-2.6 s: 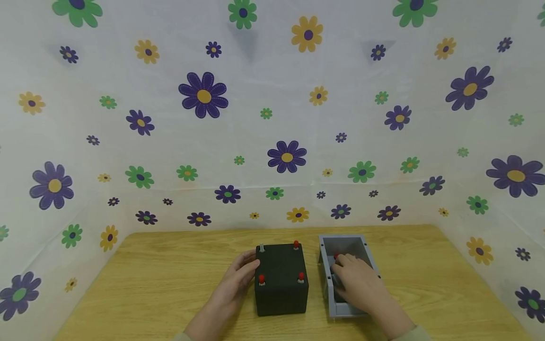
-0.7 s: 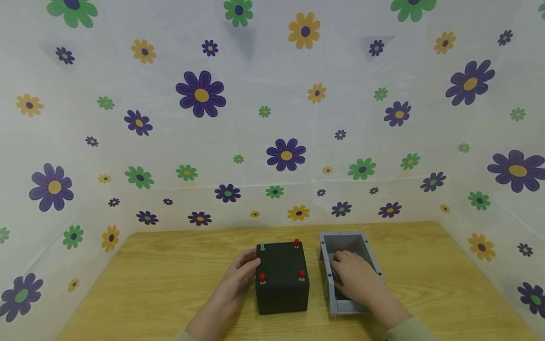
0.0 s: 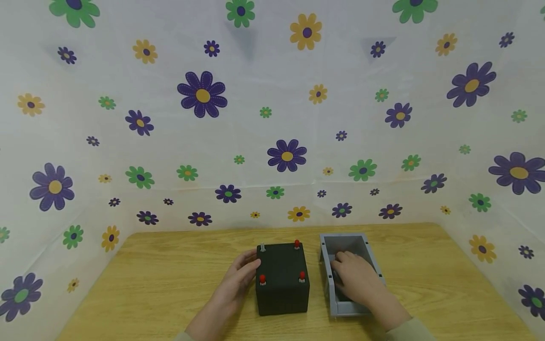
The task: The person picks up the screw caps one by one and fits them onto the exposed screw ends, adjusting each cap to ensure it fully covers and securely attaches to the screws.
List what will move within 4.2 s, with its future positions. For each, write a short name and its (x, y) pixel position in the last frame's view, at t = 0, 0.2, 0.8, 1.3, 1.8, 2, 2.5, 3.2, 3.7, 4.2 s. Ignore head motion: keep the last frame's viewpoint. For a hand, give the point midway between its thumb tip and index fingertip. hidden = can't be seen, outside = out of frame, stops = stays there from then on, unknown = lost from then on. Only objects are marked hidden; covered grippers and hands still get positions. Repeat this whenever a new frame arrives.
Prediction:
right hand: (322, 267) (322, 268) (323, 267) (324, 268) (323, 267) (323, 267) (324, 263) (325, 260) (323, 258) (323, 255)

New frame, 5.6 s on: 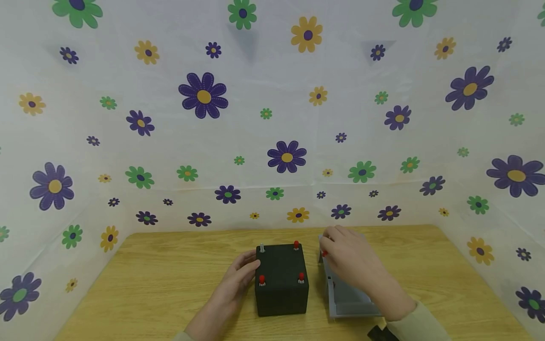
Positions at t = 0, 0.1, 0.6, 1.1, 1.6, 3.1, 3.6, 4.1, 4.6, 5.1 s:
small red screw cap: (324, 254) (324, 254) (319, 255) (312, 253) (305, 254) (291, 250) (286, 250) (282, 249) (278, 246) (273, 245)
right hand: (313, 245) (312, 246) (308, 248) (303, 248) (295, 246) (280, 244) (276, 243) (271, 243) (269, 239) (265, 238)

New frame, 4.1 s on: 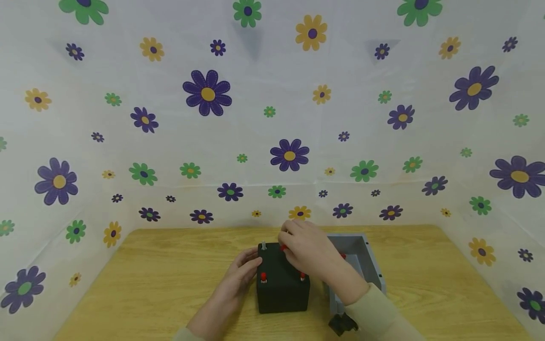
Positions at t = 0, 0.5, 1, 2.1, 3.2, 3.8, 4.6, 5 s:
small red screw cap: (284, 247) (280, 244) (275, 243) (269, 241) (267, 240) stops
right hand: (273, 241) (271, 237) (267, 235) (261, 235) (260, 233) (259, 234) (255, 237) (253, 238)

